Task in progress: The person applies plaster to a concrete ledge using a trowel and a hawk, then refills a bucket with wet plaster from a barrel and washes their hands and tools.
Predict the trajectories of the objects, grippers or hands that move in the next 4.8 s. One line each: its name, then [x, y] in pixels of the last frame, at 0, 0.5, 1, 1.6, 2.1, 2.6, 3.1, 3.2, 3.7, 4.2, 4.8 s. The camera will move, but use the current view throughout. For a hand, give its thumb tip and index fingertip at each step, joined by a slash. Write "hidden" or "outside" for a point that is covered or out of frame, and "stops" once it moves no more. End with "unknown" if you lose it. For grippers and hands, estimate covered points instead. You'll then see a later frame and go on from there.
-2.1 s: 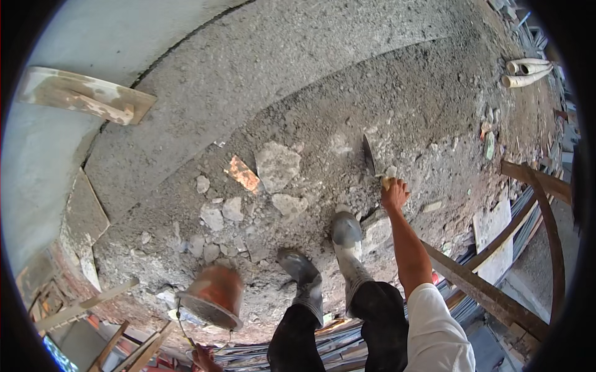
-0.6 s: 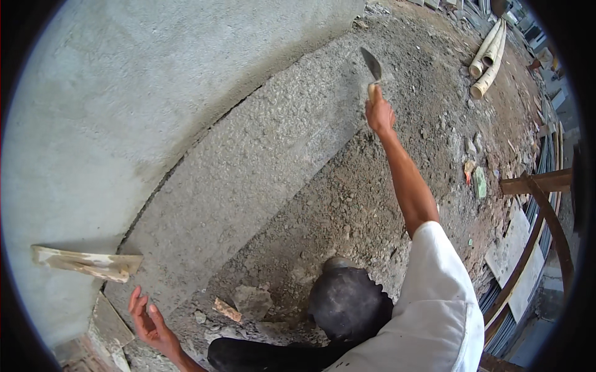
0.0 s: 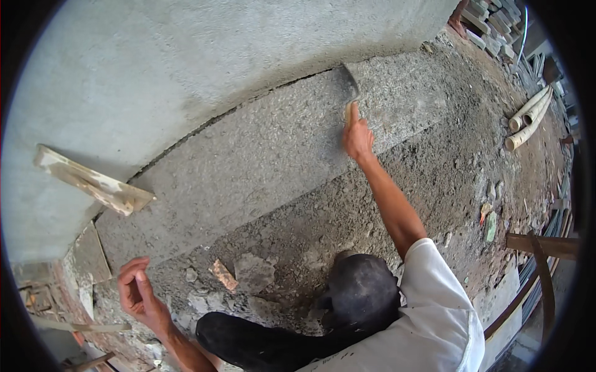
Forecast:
pointed trowel with wooden handle: [351, 91] [244, 156] [206, 241] [198, 200] [163, 252] [162, 296] [119, 217] [119, 223] [129, 274] [130, 272] [161, 242]
long rectangular plastering float: [95, 182] [95, 182] [95, 182] [86, 180] [110, 351] outside [181, 362] [181, 359] [178, 359] [169, 361] [154, 337]
left hand: [142, 269]/[143, 265] [194, 290]/[190, 284] [81, 183]/[71, 199] [106, 186]/[100, 189] [119, 343]/[113, 344] [173, 361]/[165, 360] [187, 335]/[184, 338] [186, 332]/[183, 336] [185, 334]/[183, 338] [176, 336]/[175, 339] [164, 328]/[162, 332]
right hand: [351, 123]/[357, 99] [265, 186]/[255, 161] [238, 226]/[213, 221] [234, 215]/[218, 197] [194, 263]/[174, 251] [179, 289]/[164, 283] [139, 233]/[127, 218] [138, 237]/[126, 224] [136, 266]/[126, 263] [145, 271]/[134, 267] [202, 241]/[189, 234]

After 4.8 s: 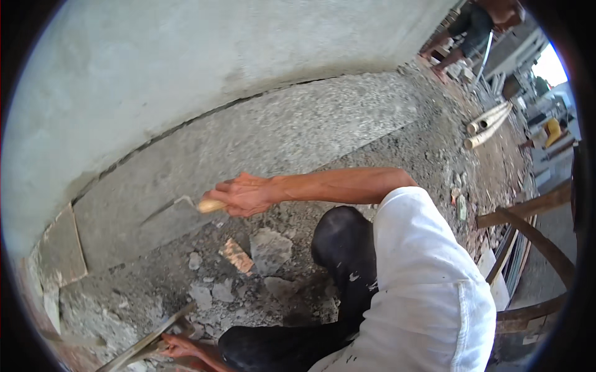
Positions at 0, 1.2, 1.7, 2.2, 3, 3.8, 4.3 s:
pointed trowel with wooden handle: [182, 204] [301, 120] [382, 98] [363, 100] [375, 106] [291, 132] [357, 93]
long rectangular plastering float: [147, 342] [203, 175] [214, 192] [219, 169] [225, 181] [200, 238] [196, 274]
left hand: [159, 332]/[154, 338] [169, 177]/[170, 171] [146, 200]/[154, 192] [165, 178]/[176, 178] [195, 184]/[201, 182] [181, 244]/[191, 248] [178, 285]/[183, 275]
right hand: [232, 202]/[217, 194] [320, 144]/[315, 131] [382, 112]/[385, 104] [373, 118]/[373, 108] [382, 124]/[382, 115] [300, 158]/[298, 141] [355, 99]/[356, 93]

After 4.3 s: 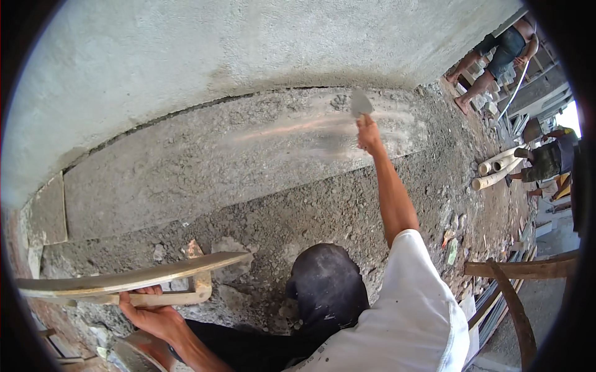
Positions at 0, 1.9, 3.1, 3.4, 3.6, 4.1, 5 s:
pointed trowel with wooden handle: [361, 109] [247, 160] [232, 147] [256, 143] [211, 158] [158, 189] [120, 157]
long rectangular plastering float: [135, 281] [110, 267] stops
red bucket with yellow handle: [147, 353] [166, 361] [150, 289] [152, 275] [151, 271] [147, 272] [140, 268]
left hand: [119, 287]/[126, 277] outside [122, 276]/[124, 280] [120, 262]/[119, 272] [123, 248]/[123, 257] [114, 253]/[116, 266] [102, 268]/[104, 279]
right hand: [357, 116]/[360, 109] [254, 184]/[261, 173] [242, 168]/[247, 155] [261, 164]/[266, 156] [219, 177]/[224, 166] [191, 199]/[181, 185] [132, 168]/[130, 156]

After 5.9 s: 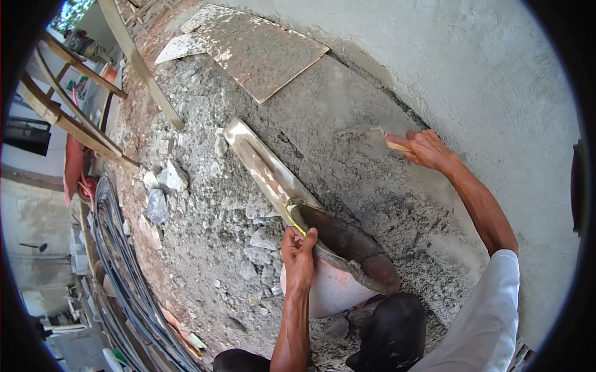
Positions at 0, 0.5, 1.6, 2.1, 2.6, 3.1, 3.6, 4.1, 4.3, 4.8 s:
pointed trowel with wooden handle: [372, 138] [318, 118] [374, 99] [368, 108] [371, 173] [410, 183] [433, 258] [433, 277] [396, 255] [453, 240]
red bucket with yellow handle: [338, 262] [339, 263] [342, 264] [343, 265] [340, 267] [351, 276] [355, 288] [358, 301] stops
left hand: [312, 228]/[305, 238] [312, 225]/[305, 235] [304, 218]/[300, 227] [301, 222]/[294, 231] [302, 222]/[295, 229] [325, 228]/[316, 235] [344, 253]/[332, 256] [357, 263]/[349, 266] [358, 264]/[349, 269] [356, 257]/[338, 265]
right hand: [404, 141]/[385, 125] [339, 131]/[331, 118] [395, 122]/[385, 108] [387, 131]/[382, 109] [396, 194]/[388, 177] [429, 200]/[424, 192] [439, 299]/[442, 281] [426, 302]/[423, 290] [409, 281]/[411, 263] [454, 263]/[452, 252]

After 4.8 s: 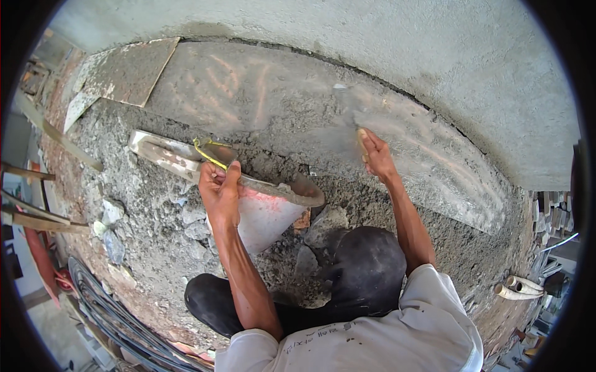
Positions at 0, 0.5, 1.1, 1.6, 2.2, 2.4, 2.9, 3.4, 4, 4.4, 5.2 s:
pointed trowel with wooden handle: [350, 113] [303, 168] [368, 175] [277, 173] [282, 151] [286, 192] [201, 209] [246, 208] [155, 238] [100, 371] hidden
red bucket with yellow handle: [264, 197] [268, 201] [265, 204] [261, 205] [252, 200] [241, 222] [227, 253] [221, 239] [125, 324] hidden hidden
left hand: [235, 159]/[223, 174] [231, 161]/[221, 176] [232, 159]/[221, 172] [235, 158]/[228, 166] [228, 149]/[225, 152] [216, 191]/[209, 183] [196, 285]/[195, 286] [193, 264]/[193, 252] [111, 313]/[119, 329] unknown
right hand: [365, 131]/[361, 126] [339, 191]/[330, 176] [377, 203]/[374, 193] [304, 186]/[292, 170] [303, 152]/[299, 147] [321, 194]/[303, 172] [259, 228]/[241, 205] [281, 209]/[256, 196] [170, 242]/[156, 210] outside/[103, 366] unknown

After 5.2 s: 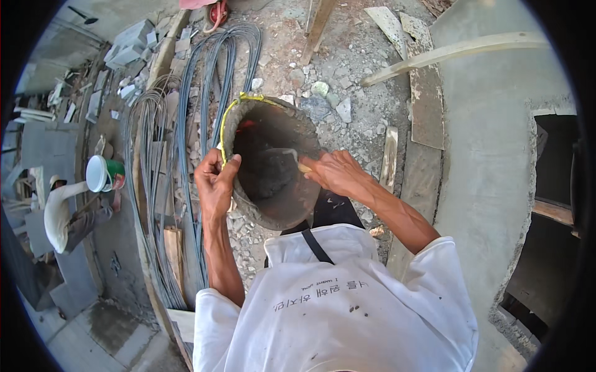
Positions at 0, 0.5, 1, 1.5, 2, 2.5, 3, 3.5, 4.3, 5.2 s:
pointed trowel with wooden handle: [287, 158] [265, 92] [229, 26] outside outside outside outside outside outside outside
red bucket with yellow handle: [271, 163] [264, 66] [227, 9] outside outside outside outside outside outside outside
left hand: [238, 154]/[223, 171] [227, 61]/[212, 70] [208, 3]/[192, 7] outside outside outside outside outside outside outside
right hand: [311, 172]/[308, 157] [280, 105]/[283, 101] [238, 38]/[242, 36] outside outside outside outside outside outside outside

